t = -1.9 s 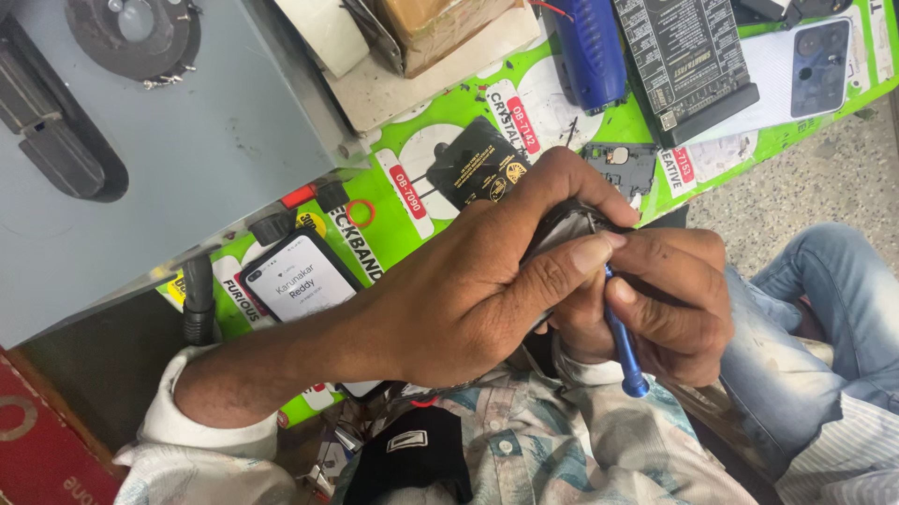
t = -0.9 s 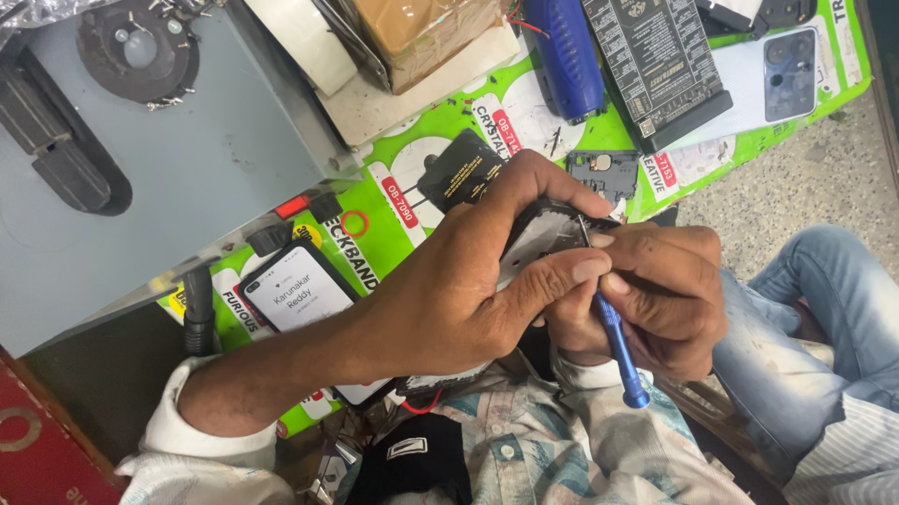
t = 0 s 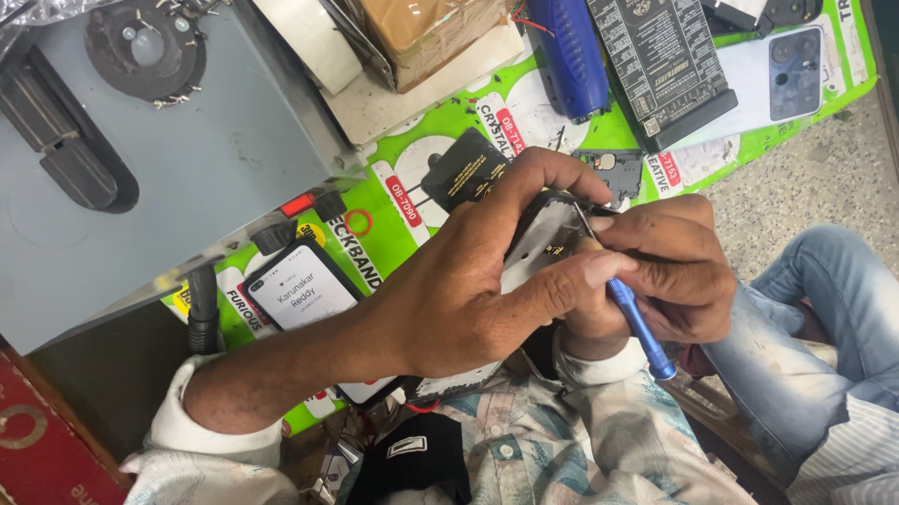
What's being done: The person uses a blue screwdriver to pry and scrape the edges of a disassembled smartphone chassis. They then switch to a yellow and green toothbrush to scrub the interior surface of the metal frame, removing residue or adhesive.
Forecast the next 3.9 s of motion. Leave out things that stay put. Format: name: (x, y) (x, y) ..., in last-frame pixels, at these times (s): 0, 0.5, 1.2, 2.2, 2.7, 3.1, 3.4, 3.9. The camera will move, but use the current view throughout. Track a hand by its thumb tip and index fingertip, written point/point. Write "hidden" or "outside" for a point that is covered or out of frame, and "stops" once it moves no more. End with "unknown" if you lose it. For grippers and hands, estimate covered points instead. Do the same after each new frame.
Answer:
silver smartphone chassis with black rim: (520, 274) (536, 287) (524, 273) (463, 302) stops
blue precision screwdriver: (628, 306) (632, 317) (619, 311) (568, 341) (549, 352) (557, 346) stops
left hand: (606, 268)/(605, 194) (629, 312)/(621, 209) (570, 260)/(602, 217) (446, 136)/(592, 151) (467, 138)/(589, 113) (468, 126)/(575, 94) (469, 116)/(574, 102) (466, 139)/(558, 77)
right hand: (565, 253)/(620, 251) (576, 282)/(618, 271) (555, 266)/(607, 263) (487, 311)/(530, 301) (477, 304)/(512, 308) (480, 300)/(523, 304) stops

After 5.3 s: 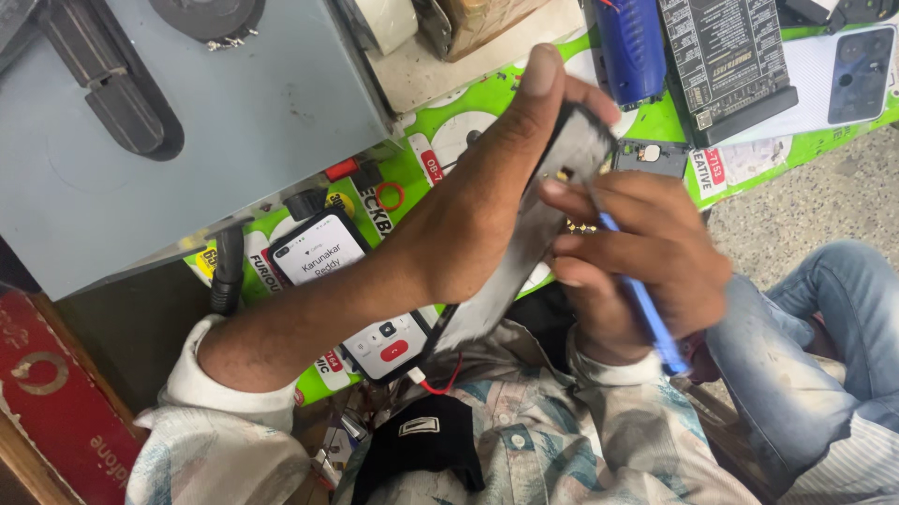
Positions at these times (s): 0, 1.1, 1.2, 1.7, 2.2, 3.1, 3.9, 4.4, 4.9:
silver smartphone chassis with black rim: (523, 231) (477, 137) (483, 142) (565, 240) (565, 248) (578, 206) (584, 209) (591, 174) (537, 219)
blue precision screwdriver: (635, 285) (701, 206) (666, 214) (696, 296) (636, 270) (628, 270) (636, 270) (684, 240) (664, 278)
left hand: (521, 81)/(603, 130) (444, 33)/(556, 87) (446, 38)/(559, 96) (549, 111)/(646, 179) (545, 120)/(641, 175) (618, 206)/(630, 147) (609, 214)/(648, 156) (567, 185)/(594, 116) (578, 179)/(605, 116)
right hand: (562, 266)/(580, 234) (624, 195)/(664, 168) (586, 213)/(627, 192) (699, 267)/(766, 263) (607, 248)/(640, 248) (602, 263)/(655, 261) (610, 274)/(655, 260) (660, 239)/(701, 229) (653, 260)/(685, 248)

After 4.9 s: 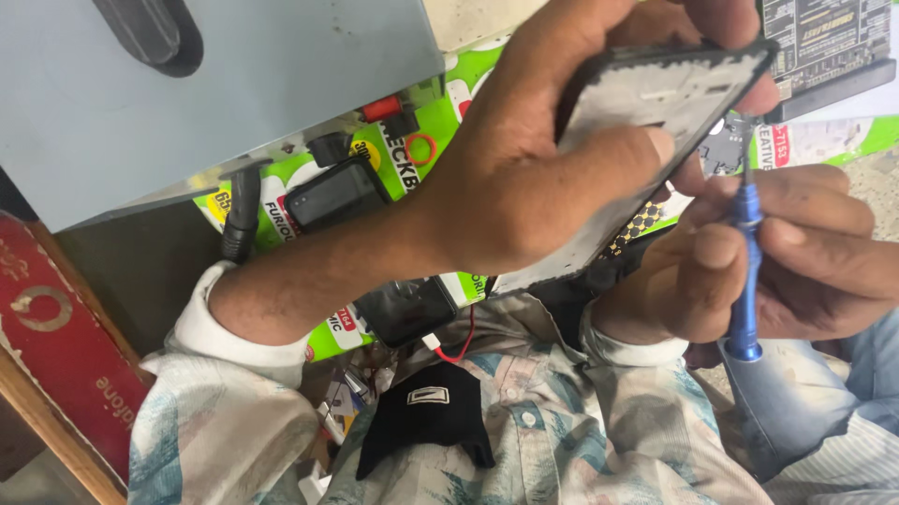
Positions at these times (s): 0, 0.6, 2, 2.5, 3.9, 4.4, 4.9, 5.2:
silver smartphone chassis with black rim: (625, 161) (595, 74) (644, 177) (662, 184) (676, 144) (678, 141) (710, 78) (846, 130)
blue precision screwdriver: (746, 252) (465, 353) (738, 239) (684, 222) (710, 239) (759, 228) outside outside
left hand: (693, 112)/(748, 30) (713, 106)/(774, 26) (660, 126)/(749, 40) (644, 159)/(766, 47) (760, 152)/(788, 73) (765, 131)/(800, 47) (725, 22)/outside (790, 148)/outside
right hand: (736, 230)/(779, 221) (470, 404)/(445, 358) (707, 212)/(758, 197) (645, 205)/(685, 208) (698, 221)/(754, 224) (777, 222)/(796, 218) (830, 120)/(896, 145) outside

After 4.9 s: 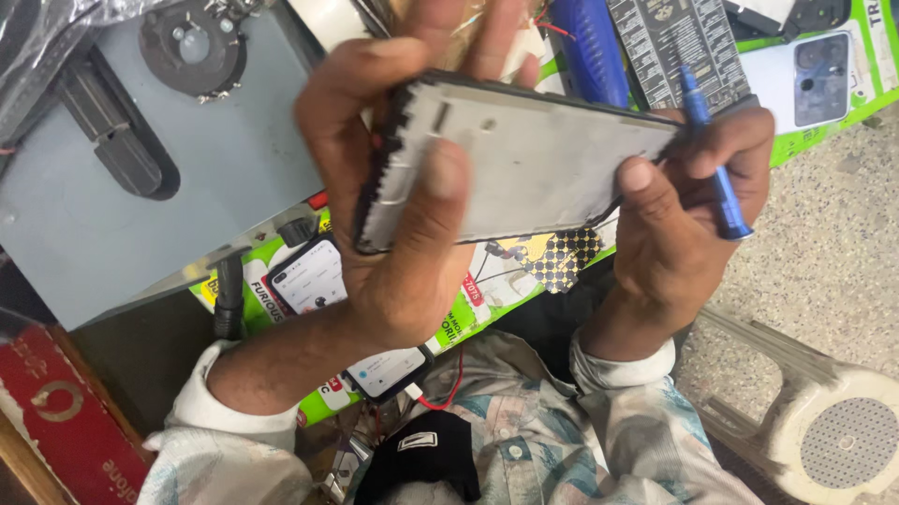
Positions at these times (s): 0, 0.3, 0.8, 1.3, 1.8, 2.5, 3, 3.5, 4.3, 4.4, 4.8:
silver smartphone chassis with black rim: (517, 161) (638, 176) (648, 152) (646, 177) (651, 177) (651, 177) (661, 185) (643, 196) (618, 163) (607, 153) (606, 154)
blue precision screwdriver: (709, 147) (817, 119) (824, 279) (604, 309) (606, 309) (604, 291) (608, 291) (598, 289) (592, 262) (587, 248) (586, 248)
left hand: (465, 147)/(443, 53) (568, 205)/(573, 91) (572, 208)/(604, 114) (546, 266)/(599, 160) (538, 262)/(586, 174) (555, 234)/(596, 162) (571, 236)/(605, 174) (576, 246)/(605, 164) (591, 206)/(581, 136) (593, 206)/(576, 130) (589, 201)/(565, 134)
right hand: (637, 167)/(698, 174) (758, 143)/(800, 157) (802, 328)/(805, 269) (582, 298)/(621, 290) (579, 302)/(610, 293) (584, 284)/(608, 273) (586, 279)/(616, 275) (578, 274)/(608, 284) (573, 241)/(603, 257) (572, 231)/(600, 246) (564, 243)/(597, 249)

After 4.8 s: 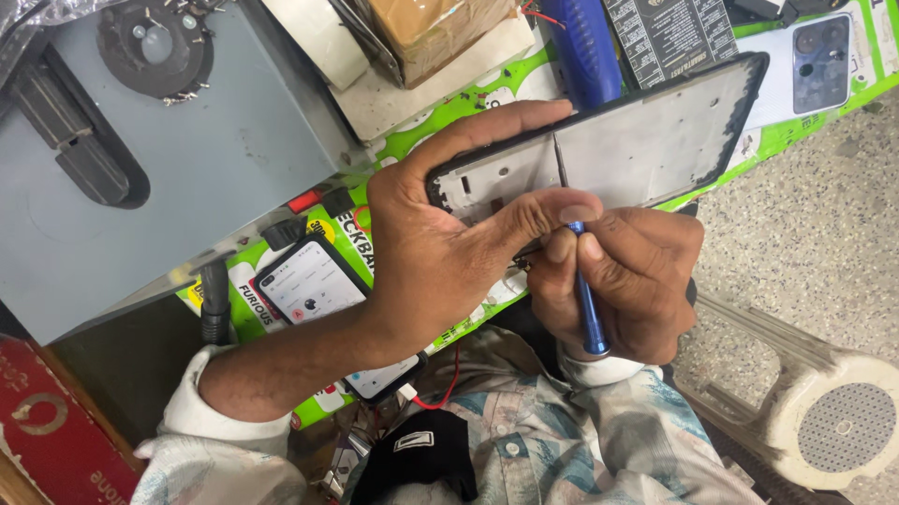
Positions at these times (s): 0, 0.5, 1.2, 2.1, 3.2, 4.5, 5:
silver smartphone chassis with black rim: (597, 151) (591, 147) (603, 152) (612, 172) (621, 184) stops
blue precision screwdriver: (579, 248) (650, 213) (720, 198) (758, 216) (755, 240) (751, 234) (739, 243)
left hand: (580, 201)/(553, 131) (574, 187)/(552, 108) (568, 185)/(555, 128) (569, 199)/(559, 142) (574, 215)/(569, 159) (565, 212)/(563, 148) (570, 221)/(567, 153)
right hand: (557, 243)/(590, 250) (638, 191)/(661, 210) (719, 176)/(733, 209) (772, 196)/(780, 223) (781, 223)/(779, 249) (772, 217)/(767, 244) (769, 226)/(766, 245)

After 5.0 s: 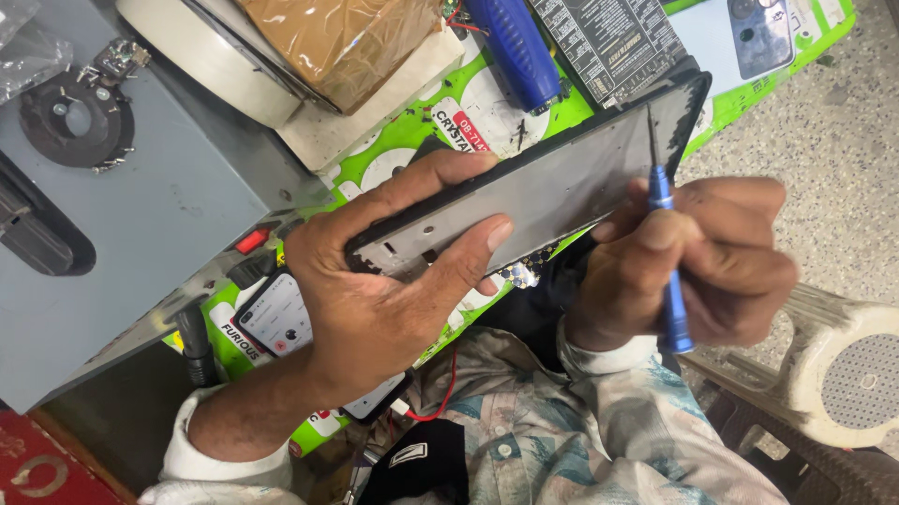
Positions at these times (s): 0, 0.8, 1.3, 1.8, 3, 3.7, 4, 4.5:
silver smartphone chassis with black rim: (534, 194) (522, 182) (564, 222) (461, 316) (457, 300) (456, 296) (449, 296) (491, 240)
blue precision screwdriver: (664, 231) (740, 225) (784, 141) (626, 218) (600, 274) (583, 288) (571, 290) (540, 289)
left hand: (493, 231)/(478, 165) (477, 216)/(470, 149) (426, 224)/(493, 188) (498, 282)/(547, 159) (491, 265)/(544, 187) (488, 231)/(535, 182) (477, 225)/(527, 179) (507, 242)/(540, 182)
right hand: (685, 213)/(694, 230) (774, 219)/(769, 219) (746, 147)/(793, 140) (591, 224)/(632, 212) (581, 270)/(609, 252) (553, 271)/(581, 263) (537, 278)/(568, 276) (504, 275)/(546, 284)

